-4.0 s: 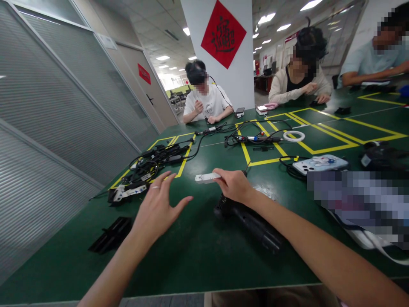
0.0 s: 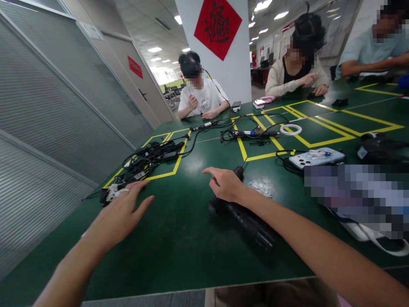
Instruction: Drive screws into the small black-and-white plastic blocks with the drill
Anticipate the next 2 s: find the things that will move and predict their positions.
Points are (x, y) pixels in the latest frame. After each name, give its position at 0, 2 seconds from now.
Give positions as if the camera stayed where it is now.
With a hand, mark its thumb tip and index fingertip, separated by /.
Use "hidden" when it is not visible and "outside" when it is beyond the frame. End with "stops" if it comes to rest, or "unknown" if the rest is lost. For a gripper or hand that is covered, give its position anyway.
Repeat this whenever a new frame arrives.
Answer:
left hand: (151, 198)/(148, 183) (102, 217)/(98, 213)

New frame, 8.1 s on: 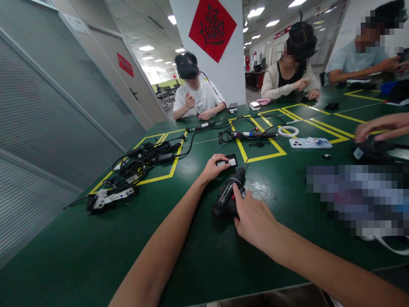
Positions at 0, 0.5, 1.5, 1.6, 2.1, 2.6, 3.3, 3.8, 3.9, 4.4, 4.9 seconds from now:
black cordless drill: (233, 205) (250, 180) (274, 186) (274, 188) (268, 189) (264, 192) stops
right hand: (238, 216)/(234, 184) (239, 178)/(247, 148) (257, 185)/(254, 188) (257, 187)/(254, 190) (253, 191)/(259, 199) (249, 195)/(249, 197) (249, 199)/(244, 192) (250, 198)/(247, 196) (250, 198)/(247, 195) (249, 196)/(248, 196) (247, 194)/(246, 196)

